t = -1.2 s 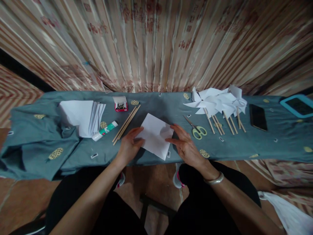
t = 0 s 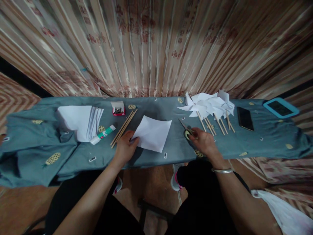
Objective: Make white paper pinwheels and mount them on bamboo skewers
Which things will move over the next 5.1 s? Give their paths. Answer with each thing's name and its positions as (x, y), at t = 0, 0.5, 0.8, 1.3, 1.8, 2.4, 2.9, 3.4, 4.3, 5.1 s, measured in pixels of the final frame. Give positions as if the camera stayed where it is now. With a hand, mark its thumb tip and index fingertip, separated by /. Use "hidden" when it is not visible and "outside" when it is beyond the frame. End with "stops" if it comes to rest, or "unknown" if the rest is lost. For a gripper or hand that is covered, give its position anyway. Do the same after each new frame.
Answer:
creased white paper square: (153, 134) (137, 111) (134, 108) (139, 110) (141, 111) (141, 112) (140, 112) (140, 112) (146, 115) (146, 115)
light green-handled scissors: (187, 132) (171, 135) (164, 146) (159, 147) (159, 147) (158, 147) (159, 147) (159, 147) (160, 145) (160, 144)
left hand: (139, 137)/(141, 138) (128, 119)/(126, 116) (123, 116)/(121, 114) (128, 118)/(126, 116) (130, 118)/(128, 117) (130, 119)/(127, 118) (130, 119)/(127, 118) (131, 119)/(127, 118) (135, 122)/(132, 120) (135, 122)/(132, 121)
right hand: (190, 135)/(190, 130) (175, 138)/(170, 136) (167, 152)/(158, 144) (159, 154)/(152, 146) (160, 153)/(152, 146) (159, 156)/(152, 149) (158, 155)/(153, 150) (157, 154)/(154, 148) stops

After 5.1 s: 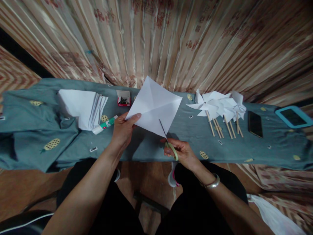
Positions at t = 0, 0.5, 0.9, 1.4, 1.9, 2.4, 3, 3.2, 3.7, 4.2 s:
creased white paper square: (155, 108) (158, 111) (158, 112) (158, 113) (159, 113) (160, 114) (160, 115) (160, 115) (158, 115) (160, 129)
light green-handled scissors: (168, 141) (168, 140) (169, 141) (169, 141) (170, 142) (171, 141) (171, 141) (171, 141) (170, 143) (205, 123)
left hand: (142, 114)/(139, 113) (145, 117)/(141, 114) (147, 117)/(143, 116) (146, 118)/(143, 115) (147, 119)/(145, 116) (149, 120)/(146, 119) (149, 121)/(146, 119) (149, 121)/(146, 119) (146, 120)/(143, 118) (148, 129)/(145, 122)
right hand: (165, 150)/(161, 143) (164, 150)/(165, 143) (165, 149)/(166, 144) (167, 149)/(166, 144) (169, 148)/(167, 144) (170, 146)/(169, 149) (168, 147)/(170, 148) (169, 147)/(170, 148) (168, 149)/(164, 142) (190, 133)/(195, 121)

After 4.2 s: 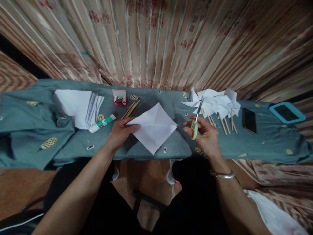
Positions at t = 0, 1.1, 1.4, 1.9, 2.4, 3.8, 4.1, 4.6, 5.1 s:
creased white paper square: (154, 127) (147, 118) (140, 112) (135, 105) stops
light green-handled scissors: (197, 119) (167, 122) (164, 124) (154, 147) (153, 144) stops
left hand: (142, 126)/(139, 120) (154, 132)/(151, 123) (143, 123)/(138, 118) (140, 114)/(136, 113) (142, 116)/(139, 115) stops
right hand: (183, 129)/(187, 118) (157, 128)/(161, 121) (154, 131)/(157, 127) (150, 153)/(146, 151) (149, 150)/(146, 149) (149, 150)/(146, 149) (148, 152)/(146, 149) stops

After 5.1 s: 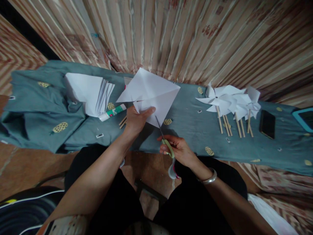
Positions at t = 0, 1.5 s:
creased white paper square: (149, 97) (157, 99)
left hand: (155, 108)/(151, 107) (158, 114)/(153, 104)

